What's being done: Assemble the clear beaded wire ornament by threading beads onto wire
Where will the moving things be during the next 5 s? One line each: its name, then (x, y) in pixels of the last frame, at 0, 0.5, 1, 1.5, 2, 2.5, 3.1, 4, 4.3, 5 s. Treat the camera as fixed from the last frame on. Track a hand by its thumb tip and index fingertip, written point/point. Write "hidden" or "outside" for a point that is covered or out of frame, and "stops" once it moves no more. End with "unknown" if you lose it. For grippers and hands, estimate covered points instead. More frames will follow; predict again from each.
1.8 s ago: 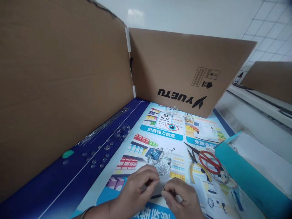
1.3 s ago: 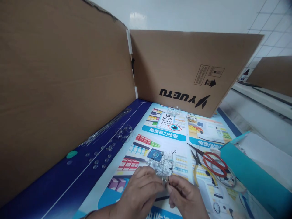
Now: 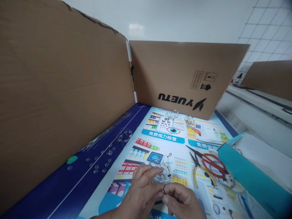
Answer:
clear beaded wire ornament: (161, 174) (161, 176) (162, 177) (161, 178) (161, 179) (159, 178) (157, 174) (155, 176) (160, 178) (165, 173)
left hand: (158, 187)/(165, 189) (161, 191)/(164, 195) (161, 193)/(161, 198) (160, 195)/(161, 201) (159, 194)/(160, 200) (156, 191)/(158, 197) (161, 197)/(159, 206) (151, 207)/(157, 211) (157, 205)/(156, 207) (161, 189)/(166, 169)
right hand: (163, 197)/(164, 200) (161, 203)/(167, 203) (162, 204)/(167, 202) (160, 207)/(166, 205) (160, 203)/(165, 201) (162, 195)/(167, 199) (167, 205)/(166, 196) (172, 201)/(167, 194) (176, 193)/(175, 189) (174, 200)/(167, 191)

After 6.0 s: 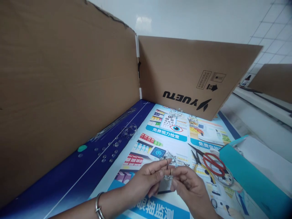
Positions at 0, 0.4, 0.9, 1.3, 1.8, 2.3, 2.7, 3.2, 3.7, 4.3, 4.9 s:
clear beaded wire ornament: (169, 164) (173, 162) (173, 164) (171, 166) (174, 173) (176, 180) (174, 181) (173, 183) (171, 180) (172, 174) (171, 173)
left hand: (166, 169)/(171, 160) (172, 157)/(176, 150) (171, 155)/(174, 147) (172, 159)/(173, 160) (175, 168)/(176, 165) (177, 171)/(181, 170) (177, 166)/(179, 169) (175, 167)/(177, 168) (168, 155)/(172, 152) (157, 137)/(158, 134) (163, 165)/(164, 164)
right hand: (173, 180)/(172, 175) (174, 166)/(169, 156) (177, 157)/(180, 143) (177, 157)/(179, 148) (179, 158)/(178, 156) (178, 161)/(171, 160) (176, 164)/(169, 162) (174, 163)/(172, 166) (175, 162)/(173, 165) (175, 168)/(173, 164) (173, 167)/(167, 162)

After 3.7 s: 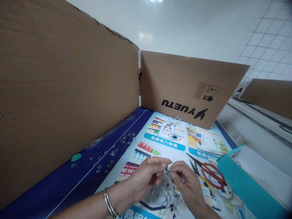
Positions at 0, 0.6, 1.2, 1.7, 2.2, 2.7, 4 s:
clear beaded wire ornament: (169, 193) (171, 186) (170, 185) (169, 184) (170, 180) (169, 177) (171, 175)
left hand: (167, 165)/(171, 163) (157, 147)/(157, 144) (162, 177)/(163, 175) (168, 187)/(164, 190) (167, 200)/(160, 198) (167, 209)/(159, 210) (164, 191)/(168, 194)
right hand: (174, 173)/(172, 176) (173, 180)/(171, 175) (172, 178)/(165, 173) (173, 177)/(169, 180) (175, 173)/(172, 175) (175, 174)/(172, 176) (174, 183)/(170, 171)

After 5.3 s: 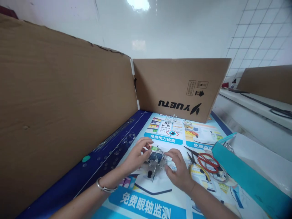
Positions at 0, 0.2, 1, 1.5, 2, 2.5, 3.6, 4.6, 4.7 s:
clear beaded wire ornament: (156, 161) (153, 159) (157, 164) (156, 166) (152, 162) (152, 160) (150, 155) (144, 160) (143, 160)
left hand: (151, 151)/(154, 145) (140, 153)/(143, 149) (151, 161)/(156, 154) (152, 166)/(154, 158) (145, 157)/(145, 154) (148, 160)/(149, 152) (142, 156)/(139, 154) (143, 153)/(142, 149) (144, 152)/(142, 151)
right hand: (169, 166)/(165, 154) (167, 165)/(165, 153) (166, 167)/(162, 156) (163, 168)/(162, 161) (163, 165)/(164, 159) (161, 161)/(162, 155) (161, 151)/(161, 147) (149, 159)/(151, 155) (149, 159)/(150, 155)

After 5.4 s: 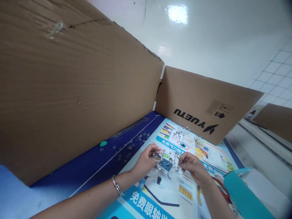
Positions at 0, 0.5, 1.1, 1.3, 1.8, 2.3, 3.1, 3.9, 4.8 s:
clear beaded wire ornament: (167, 162) (168, 163) (165, 165) (166, 165) (166, 163) (166, 164) (169, 170) (168, 167) (166, 168)
left hand: (160, 158)/(160, 151) (160, 160)/(162, 154) (158, 161)/(159, 159) (159, 161)/(160, 159) (158, 163)/(159, 166) (156, 163)/(157, 161) (164, 178)/(168, 156) (163, 169)/(164, 151) (164, 167)/(164, 154)
right hand: (182, 166)/(182, 161) (181, 169)/(178, 156) (177, 170)/(175, 159) (177, 168)/(174, 159) (175, 167)/(173, 158) (176, 166)/(175, 158) (179, 167)/(177, 160) (177, 166)/(175, 161) (175, 169)/(171, 163)

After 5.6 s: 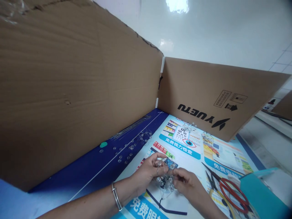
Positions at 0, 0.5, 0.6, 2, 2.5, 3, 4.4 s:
clear beaded wire ornament: (166, 175) (170, 167) (171, 166) (169, 166) (171, 175) (170, 173) (169, 162)
left hand: (168, 169)/(166, 158) (160, 166)/(166, 153) (160, 162)/(164, 153) (162, 158)/(164, 152) (167, 163)/(167, 160) (165, 161)/(165, 158) (159, 156)/(161, 151)
right hand: (175, 182)/(170, 179) (185, 170)/(182, 164) (185, 171)/(182, 165) (188, 162)/(184, 156) (188, 162)/(179, 160) (185, 165)/(178, 162) (184, 164)/(182, 161)

